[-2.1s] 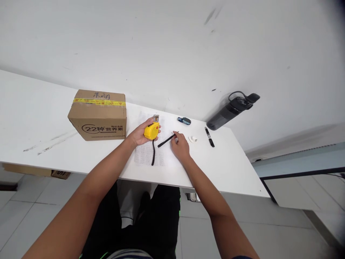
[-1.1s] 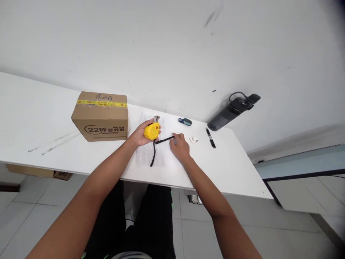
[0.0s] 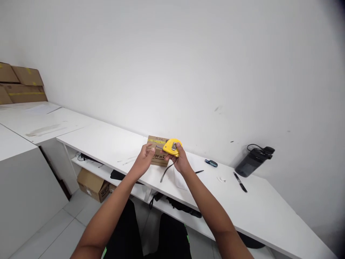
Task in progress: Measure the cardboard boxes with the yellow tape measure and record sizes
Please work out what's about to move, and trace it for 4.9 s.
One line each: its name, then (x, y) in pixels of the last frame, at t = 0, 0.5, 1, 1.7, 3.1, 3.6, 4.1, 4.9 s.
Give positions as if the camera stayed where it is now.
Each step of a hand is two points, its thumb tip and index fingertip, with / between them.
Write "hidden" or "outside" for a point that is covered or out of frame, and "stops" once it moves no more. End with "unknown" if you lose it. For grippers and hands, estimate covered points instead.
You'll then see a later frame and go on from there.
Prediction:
yellow tape measure: (172, 147) (175, 150) (181, 148) (161, 142) (169, 139) (165, 141) (177, 160) (162, 136)
small printed cardboard box with yellow tape: (158, 150) (158, 150) (158, 149) (163, 162) (162, 160) (162, 163) (162, 161) (153, 159)
left hand: (156, 149)/(154, 145) (167, 161)/(169, 152) (156, 142)/(151, 138) (156, 149)/(154, 144) (157, 145)/(149, 141) (158, 145)/(159, 144) (158, 145)/(160, 144) (137, 155)/(138, 152)
right hand: (175, 142)/(166, 144) (177, 144)/(170, 149) (176, 147)/(176, 145) (158, 145)/(162, 141) (166, 139)/(171, 136) (162, 144)/(167, 139) (171, 162)/(177, 154) (161, 135)/(161, 137)

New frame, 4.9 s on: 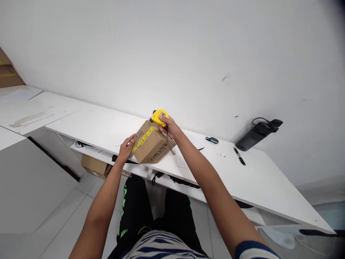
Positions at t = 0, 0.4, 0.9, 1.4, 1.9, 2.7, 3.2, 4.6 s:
yellow tape measure: (160, 117) (134, 125) (146, 129) (175, 134) (179, 136) (150, 126) (234, 141) (185, 142)
small printed cardboard box with yellow tape: (151, 142) (145, 150) (152, 151) (150, 145) (150, 144) (151, 150) (158, 127) (158, 127)
thin black pen: (200, 150) (200, 150) (200, 150) (200, 150) (200, 150) (200, 150) (200, 150) (214, 152)
left hand: (133, 140)/(135, 136) (129, 140)/(126, 135) (139, 138)/(138, 130) (139, 136)/(138, 130) (140, 135)/(139, 129) (139, 137)/(135, 128) (157, 117)/(151, 110) (187, 132)/(187, 139)
right hand: (159, 116)/(158, 118) (132, 127)/(134, 117) (143, 136)/(140, 123) (173, 140)/(171, 128) (177, 143)/(176, 131) (147, 131)/(151, 121) (232, 137)/(238, 135) (203, 146)/(201, 154)

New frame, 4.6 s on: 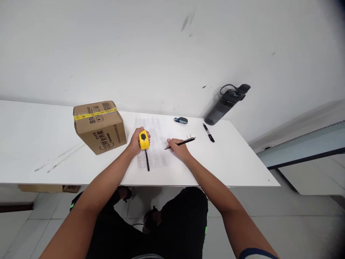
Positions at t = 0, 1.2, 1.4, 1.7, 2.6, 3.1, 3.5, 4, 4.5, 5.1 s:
thin black pen: (181, 143) (181, 143) (182, 143) (182, 143) (184, 141) (185, 142) (183, 146) (166, 139) stops
right hand: (167, 139)/(168, 148) (169, 141)/(170, 149) (170, 141)/(171, 148) (169, 141)/(171, 149) (172, 140)/(173, 148) (172, 137)/(171, 146) (173, 138)/(171, 137) (172, 140)/(173, 135) (171, 141)/(173, 134) (171, 142)/(168, 143)

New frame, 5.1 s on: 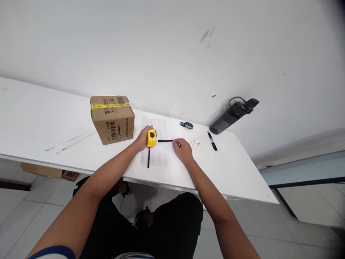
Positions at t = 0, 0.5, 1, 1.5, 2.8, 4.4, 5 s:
yellow tape measure: (152, 137) (152, 138) (152, 137) (152, 137) (151, 138) (175, 160) (99, 119)
small printed cardboard box with yellow tape: (112, 119) (112, 119) (112, 119) (112, 119) (112, 119) (101, 124) (111, 164)
thin black pen: (169, 140) (169, 141) (185, 138) (193, 139) (188, 140) hidden (178, 149)
left hand: (153, 126)/(154, 133) (153, 126)/(155, 133) (153, 126)/(154, 133) (153, 126)/(154, 133) (153, 126)/(154, 133) (91, 109)/(90, 105) (97, 141)/(91, 121)
right hand: (175, 143)/(172, 144) (172, 144)/(168, 140) (181, 139)/(183, 136) (187, 135)/(193, 144) (182, 138)/(188, 145) (169, 166)/(176, 150) (88, 127)/(100, 110)

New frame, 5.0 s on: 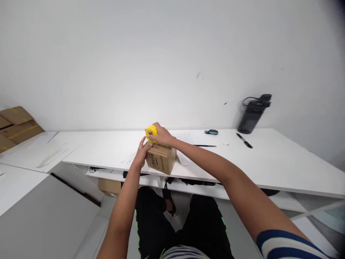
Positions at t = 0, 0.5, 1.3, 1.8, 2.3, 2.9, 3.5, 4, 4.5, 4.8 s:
yellow tape measure: (151, 132) (159, 137) (180, 142) (181, 143) (172, 143) (172, 146) (172, 146) (179, 137) (166, 144) (157, 137)
small printed cardboard box with yellow tape: (161, 157) (161, 157) (163, 154) (163, 154) (157, 155) (157, 154) (157, 154) (147, 162) (151, 157) (153, 154)
left hand: (152, 144)/(146, 136) (152, 144)/(149, 138) (153, 143)/(150, 138) (153, 143)/(148, 137) (143, 146)/(132, 142) (146, 140)/(147, 136) (147, 140)/(148, 136) (127, 161)/(133, 156) unknown
right hand: (148, 136)/(151, 128) (157, 143)/(159, 134) (177, 149)/(178, 140) (177, 149)/(178, 139) (167, 147)/(171, 137) (168, 151)/(170, 140) (168, 151)/(171, 141) (173, 144)/(178, 130) (162, 150)/(166, 137) (154, 143)/(157, 130)

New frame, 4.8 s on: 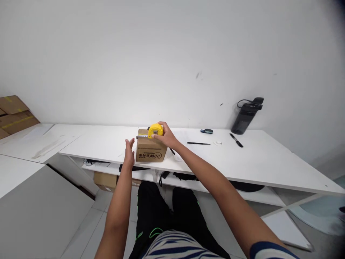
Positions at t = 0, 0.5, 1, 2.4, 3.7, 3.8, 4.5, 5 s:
yellow tape measure: (155, 131) (147, 134) (156, 134) (171, 131) (216, 180) (215, 176) (210, 174) (193, 144)
small printed cardboard box with yellow tape: (151, 147) (151, 151) (151, 150) (151, 148) (153, 139) stops
left hand: (128, 140)/(136, 137) (141, 145)/(132, 141) (140, 147)/(136, 142) (140, 145)/(134, 141) (153, 157)/(168, 147) (156, 157)/(171, 146) (171, 154)/(180, 150) (191, 139)/(191, 143)
right hand: (153, 136)/(156, 125) (145, 139)/(146, 129) (154, 141)/(154, 130) (169, 137)/(170, 128) (212, 188)/(213, 173) (211, 185)/(212, 170) (207, 179)/(208, 168) (199, 147)/(196, 142)

